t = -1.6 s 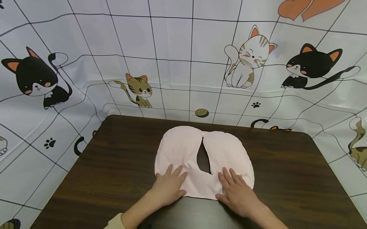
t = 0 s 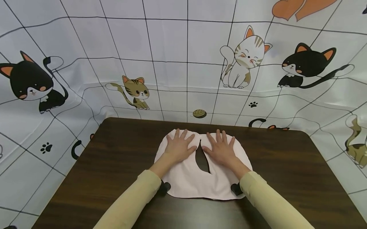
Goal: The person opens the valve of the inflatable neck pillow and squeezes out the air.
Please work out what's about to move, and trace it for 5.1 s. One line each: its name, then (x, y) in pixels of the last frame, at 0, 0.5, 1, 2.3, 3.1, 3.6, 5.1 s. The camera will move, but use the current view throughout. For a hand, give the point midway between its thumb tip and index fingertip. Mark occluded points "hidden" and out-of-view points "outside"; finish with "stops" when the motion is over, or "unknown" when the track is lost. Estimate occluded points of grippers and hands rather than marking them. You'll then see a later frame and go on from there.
left hand: (194, 140) (192, 142) (192, 143) (189, 150) (188, 164) (193, 172) (189, 176)
right hand: (203, 140) (204, 140) (204, 141) (209, 154) (211, 162) (209, 173) (212, 170)

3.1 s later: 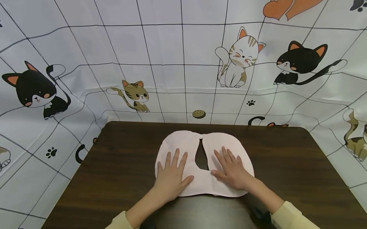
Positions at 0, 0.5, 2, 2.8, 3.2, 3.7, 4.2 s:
left hand: (188, 164) (193, 172) (190, 175) (155, 143) (156, 149) (157, 147) unknown
right hand: (211, 161) (209, 172) (212, 169) (243, 144) (240, 151) (243, 149) unknown

